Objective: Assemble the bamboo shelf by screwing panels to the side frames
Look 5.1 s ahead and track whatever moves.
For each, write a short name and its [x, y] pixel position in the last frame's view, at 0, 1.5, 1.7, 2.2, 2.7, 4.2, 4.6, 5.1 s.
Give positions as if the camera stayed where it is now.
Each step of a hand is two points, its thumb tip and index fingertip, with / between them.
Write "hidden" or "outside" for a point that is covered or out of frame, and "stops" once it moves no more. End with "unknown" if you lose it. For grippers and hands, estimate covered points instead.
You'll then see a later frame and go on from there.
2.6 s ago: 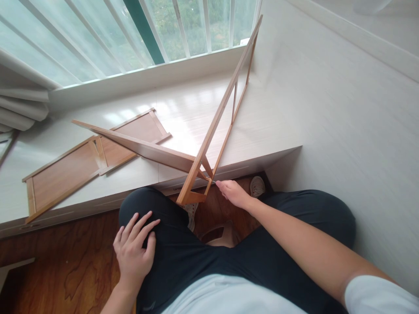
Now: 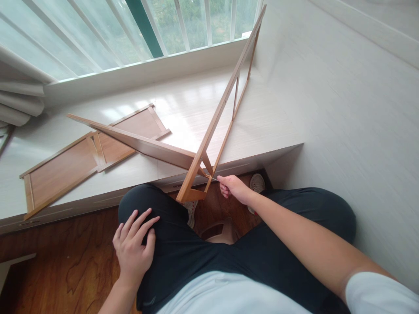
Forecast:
right hand: [216, 176]/[225, 189] [213, 183]/[223, 192] [213, 183]/[222, 192] [213, 184]/[222, 193] [211, 191]/[223, 197] [215, 178]/[225, 188] stops

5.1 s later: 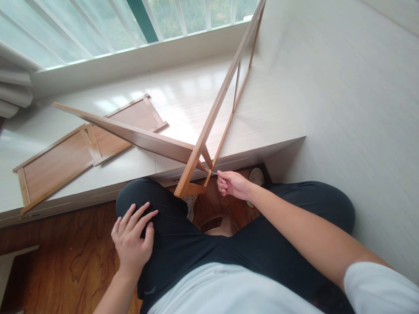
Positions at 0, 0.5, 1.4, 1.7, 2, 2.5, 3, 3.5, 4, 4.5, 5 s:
right hand: [216, 171]/[225, 182] [216, 170]/[226, 182] [212, 178]/[221, 187] [212, 179]/[221, 188] [211, 180]/[221, 189] [211, 178]/[224, 185] [216, 170]/[227, 184] [216, 169]/[227, 184] [216, 169]/[226, 184] [212, 178]/[221, 189] [211, 179]/[220, 190]

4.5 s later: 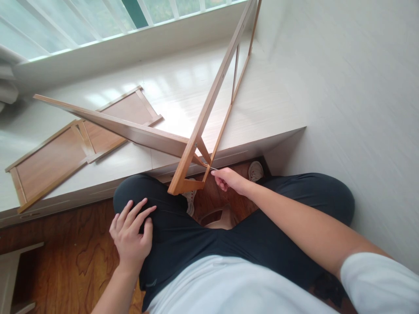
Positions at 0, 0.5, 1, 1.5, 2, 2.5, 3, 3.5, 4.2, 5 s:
right hand: [209, 172]/[218, 184] [208, 174]/[218, 184] [211, 167]/[223, 176] [214, 176]/[224, 180] stops

